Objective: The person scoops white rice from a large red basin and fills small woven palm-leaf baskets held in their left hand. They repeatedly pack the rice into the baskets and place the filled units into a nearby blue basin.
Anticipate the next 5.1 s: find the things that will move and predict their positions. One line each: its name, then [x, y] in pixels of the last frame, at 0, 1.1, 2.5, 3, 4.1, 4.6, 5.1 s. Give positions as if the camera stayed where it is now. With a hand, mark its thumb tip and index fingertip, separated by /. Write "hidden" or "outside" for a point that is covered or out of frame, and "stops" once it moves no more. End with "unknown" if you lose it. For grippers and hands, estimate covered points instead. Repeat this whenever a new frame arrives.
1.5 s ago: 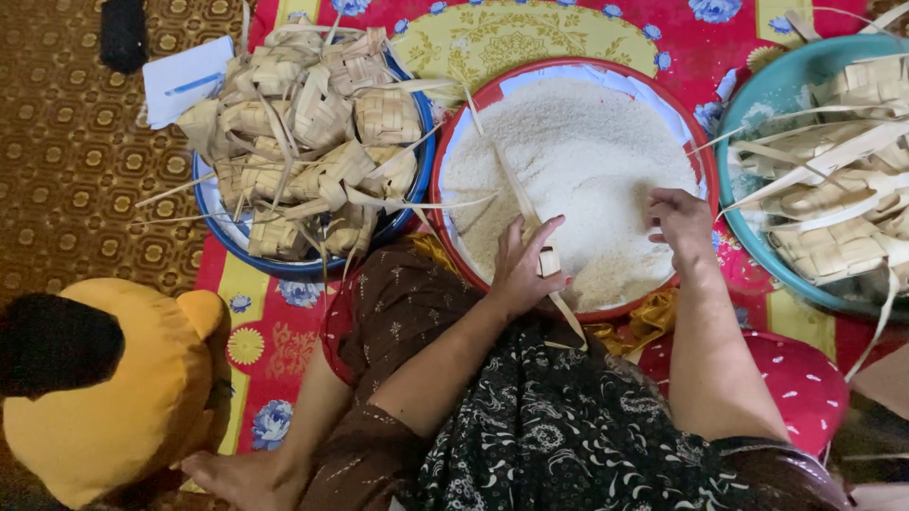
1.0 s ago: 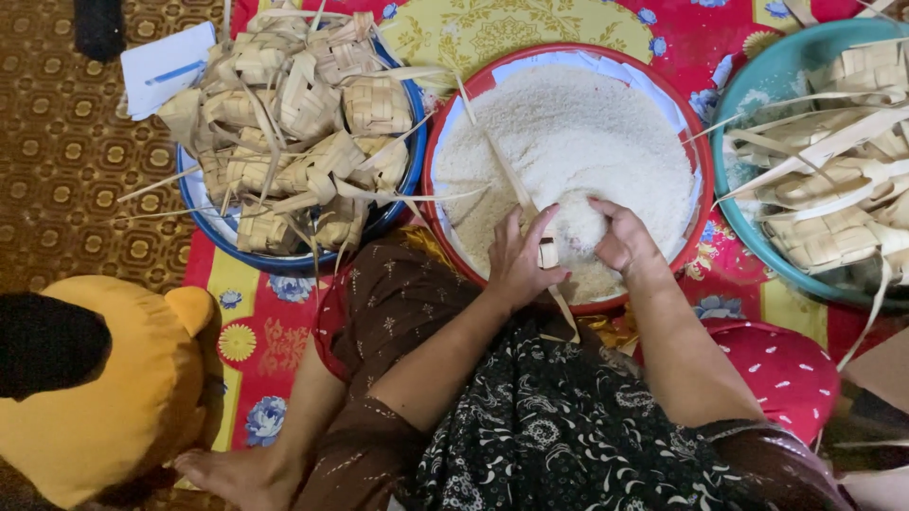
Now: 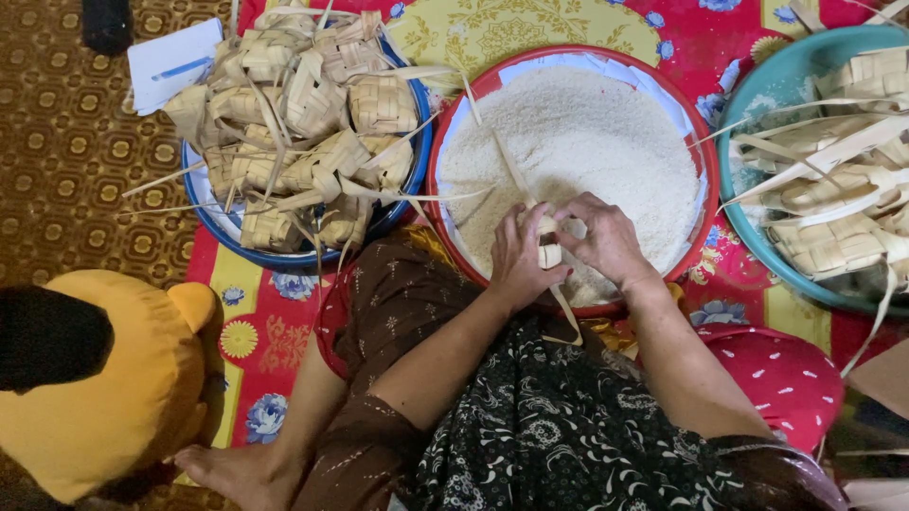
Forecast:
right hand: [553, 236]/[556, 220] [552, 227]/[554, 219] [614, 178]/[592, 174] [608, 181]/[582, 184] [623, 180]/[599, 179] [605, 186]/[584, 189] [629, 195]/[622, 204]

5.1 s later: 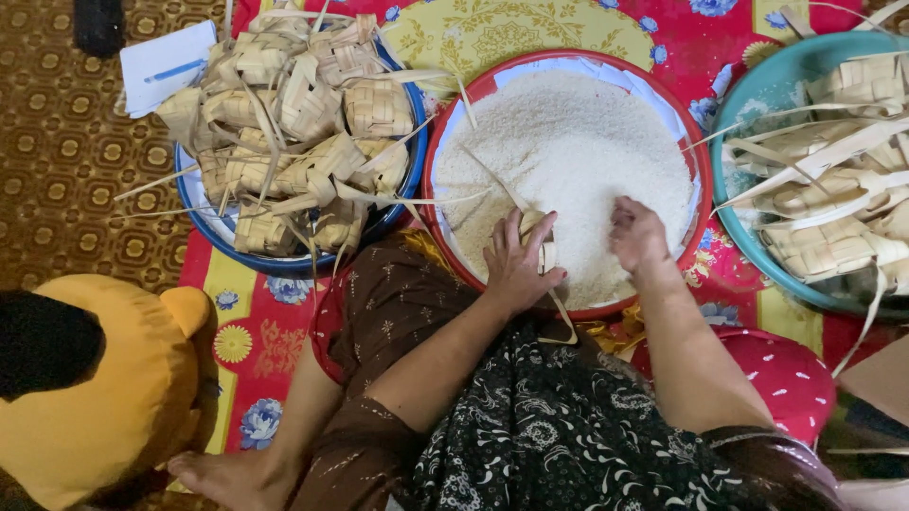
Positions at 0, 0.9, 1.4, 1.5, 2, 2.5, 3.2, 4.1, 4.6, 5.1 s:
right hand: [624, 199]/[617, 208] [612, 184]/[594, 184] [605, 187]/[591, 192] [601, 186]/[585, 190] [597, 203]/[592, 200] [608, 188]/[591, 183] [607, 187]/[591, 190] [598, 198]/[581, 199] [617, 180]/[595, 176] [612, 182]/[588, 182]

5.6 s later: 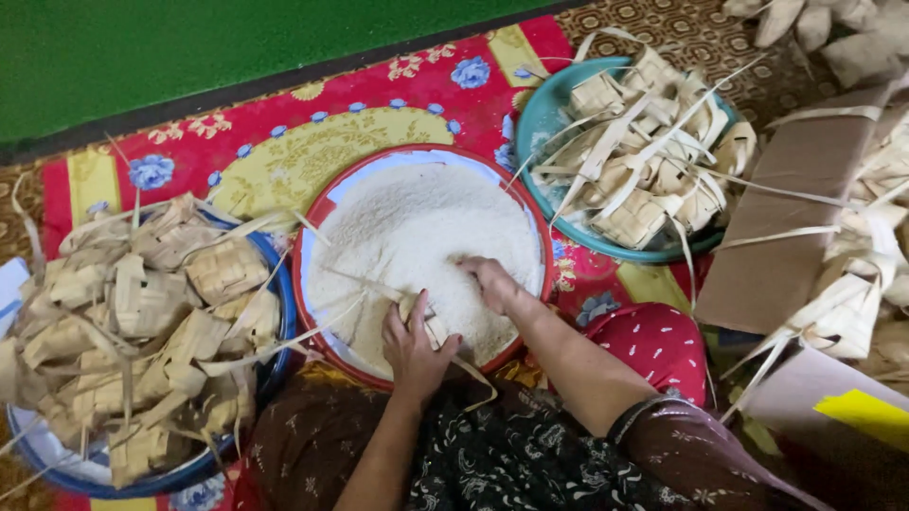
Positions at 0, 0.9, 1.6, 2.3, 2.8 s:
left hand: [460, 339]/[423, 292] [451, 349]/[418, 306] stops
right hand: [462, 265]/[461, 261] [439, 271]/[426, 276] [459, 363]/[468, 368] [497, 274]/[513, 288] [455, 276]/[449, 278]

